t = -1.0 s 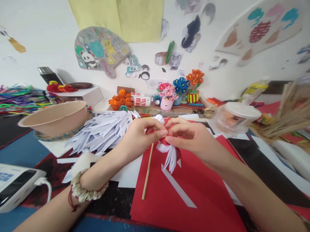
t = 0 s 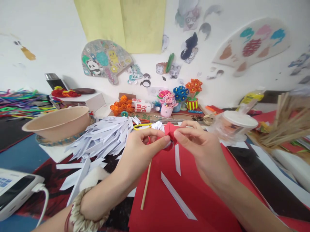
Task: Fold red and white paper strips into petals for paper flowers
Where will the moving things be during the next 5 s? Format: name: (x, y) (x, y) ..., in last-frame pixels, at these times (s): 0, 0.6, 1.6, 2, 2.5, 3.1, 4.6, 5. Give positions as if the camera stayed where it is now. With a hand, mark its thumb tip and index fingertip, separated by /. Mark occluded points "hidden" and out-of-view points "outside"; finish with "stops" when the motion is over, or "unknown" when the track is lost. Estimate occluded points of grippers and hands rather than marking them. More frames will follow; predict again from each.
red and white paper flower: (170, 134) (171, 133) (171, 128) (169, 134) (169, 136) (170, 138) (171, 145) (173, 144)
left hand: (172, 136)/(169, 143) (172, 136)/(169, 141) (166, 130)/(166, 135) (156, 138)/(165, 135) (158, 152)/(162, 141) (157, 152)/(160, 140) (153, 153)/(160, 144) (161, 159)/(165, 148)
right hand: (174, 132)/(172, 135) (174, 133)/(174, 136) (171, 134)/(165, 128) (167, 138)/(161, 132) (170, 133)/(167, 119) (170, 138)/(166, 120) (176, 146)/(164, 118) (174, 145)/(164, 117)

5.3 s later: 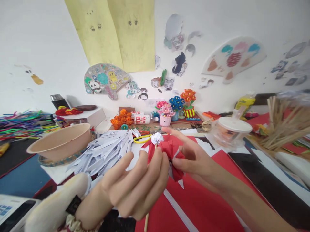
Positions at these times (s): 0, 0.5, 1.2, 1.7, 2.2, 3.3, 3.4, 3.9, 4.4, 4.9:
red and white paper flower: (172, 157) (172, 156) (172, 151) (174, 146) (174, 148) (174, 149) (174, 149) (172, 168) (180, 191) (183, 192)
left hand: (160, 175)/(163, 159) (160, 175)/(163, 160) (162, 147)/(164, 147) (170, 151)/(167, 157) (172, 151)/(167, 155) (169, 147)/(167, 155) (170, 148)/(167, 155) (169, 169)/(171, 154) (180, 196)/(182, 184) (176, 194)/(184, 188)
right hand: (172, 159)/(162, 129) (172, 156)/(163, 129) (177, 158)/(168, 124) (171, 159)/(170, 131) (168, 160)/(166, 146) (167, 159)/(165, 149) (167, 161)/(165, 151) (177, 177)/(172, 174) (189, 199)/(181, 191) (192, 200)/(185, 190)

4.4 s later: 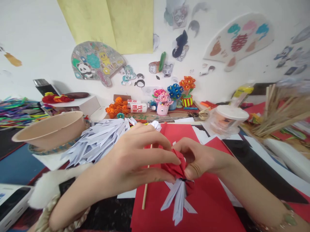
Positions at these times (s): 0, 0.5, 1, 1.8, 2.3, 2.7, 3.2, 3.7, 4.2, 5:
red and white paper flower: (177, 175) (181, 176) (182, 175) (176, 171) (173, 166) (172, 164) (166, 149) (163, 148) (163, 140) (163, 124)
left hand: (177, 179)/(180, 168) (174, 177)/(182, 172) (177, 175)/(179, 170) (172, 171)/(178, 169) (173, 163)/(178, 163) (170, 162)/(176, 164) (159, 132)/(161, 133) (167, 135)/(158, 143) (161, 135)/(156, 145) (149, 132)/(149, 138)
right hand: (187, 182)/(178, 175) (190, 183)/(182, 174) (189, 184)/(179, 174) (182, 176)/(175, 170) (181, 170)/(176, 166) (179, 167)/(176, 164) (171, 163)/(163, 149) (167, 167)/(161, 139) (166, 152)/(169, 129) (169, 135)/(168, 115)

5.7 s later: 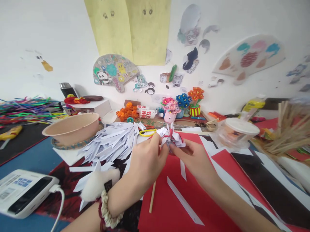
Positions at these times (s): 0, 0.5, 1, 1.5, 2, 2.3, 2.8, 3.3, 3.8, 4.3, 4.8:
red and white paper flower: (171, 139) (177, 143) (176, 144) (173, 157) (168, 155) (168, 155) (167, 151) (168, 147) (169, 150) (173, 154) (176, 157)
left hand: (161, 144)/(160, 149) (164, 146)/(164, 152) (167, 148)/(163, 155) (169, 152)/(174, 147) (162, 146)/(165, 146) (163, 146)/(166, 147) (160, 140)/(162, 142) (160, 138)/(160, 138) (164, 145)/(172, 142) (163, 146)/(176, 145) (166, 148)/(181, 149)
right hand: (168, 145)/(166, 143) (171, 144)/(173, 151) (169, 145)/(171, 151) (169, 158)/(168, 162) (171, 145)/(167, 147) (172, 148)/(166, 145) (177, 148)/(171, 149) (175, 144)/(172, 140) (176, 147)/(169, 144) (176, 147)/(172, 148) (176, 147)/(174, 152)

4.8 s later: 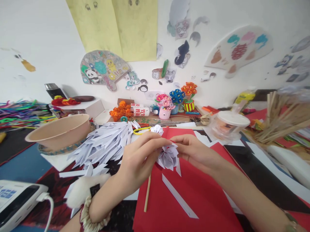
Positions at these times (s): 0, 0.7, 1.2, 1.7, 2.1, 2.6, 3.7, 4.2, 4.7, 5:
red and white paper flower: (168, 155) (163, 147) (165, 150) (161, 148) (163, 148) (162, 149) (167, 150) (165, 158) (166, 159) (166, 153)
left hand: (157, 146)/(172, 146) (152, 141)/(164, 137) (155, 143)/(168, 141) (152, 142)/(163, 139) (154, 142)/(166, 141) (153, 143)/(164, 145) (164, 147)/(164, 140) (158, 150)/(159, 153) (162, 149)/(161, 156) (158, 148)/(161, 148)
right hand: (168, 145)/(166, 150) (168, 142)/(167, 141) (171, 136)/(166, 145) (167, 150)/(172, 150) (173, 142)/(172, 150) (175, 144)/(170, 149) (175, 142)/(172, 146) (172, 151)/(171, 154) (171, 147)/(169, 154) (171, 144)/(168, 149)

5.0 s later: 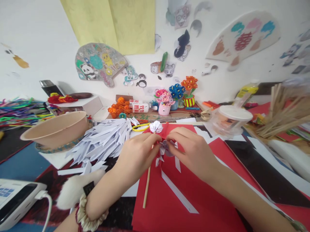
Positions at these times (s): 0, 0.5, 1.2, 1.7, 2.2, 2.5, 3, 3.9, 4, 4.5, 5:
red and white paper flower: (165, 150) (166, 159) (169, 159) (168, 159) (166, 151) (165, 152) (169, 157) (172, 140) (172, 141) (171, 140) (171, 137)
left hand: (157, 144)/(160, 144) (162, 145)/(164, 150) (159, 150)/(161, 150) (160, 151)/(161, 153) (159, 143)/(159, 147) (158, 146)/(166, 147) (160, 145)/(165, 147) (166, 145)/(163, 140) (165, 143)/(162, 142) (161, 141)/(160, 140) (159, 140)/(157, 141)
right hand: (170, 141)/(167, 145) (167, 145)/(166, 152) (167, 145)/(163, 152) (168, 142)/(160, 142) (163, 154)/(156, 147) (161, 156)/(154, 149) (167, 141)/(159, 144) (168, 137)/(169, 132) (167, 141)/(166, 134) (166, 142)/(166, 142) (166, 140)/(166, 133)

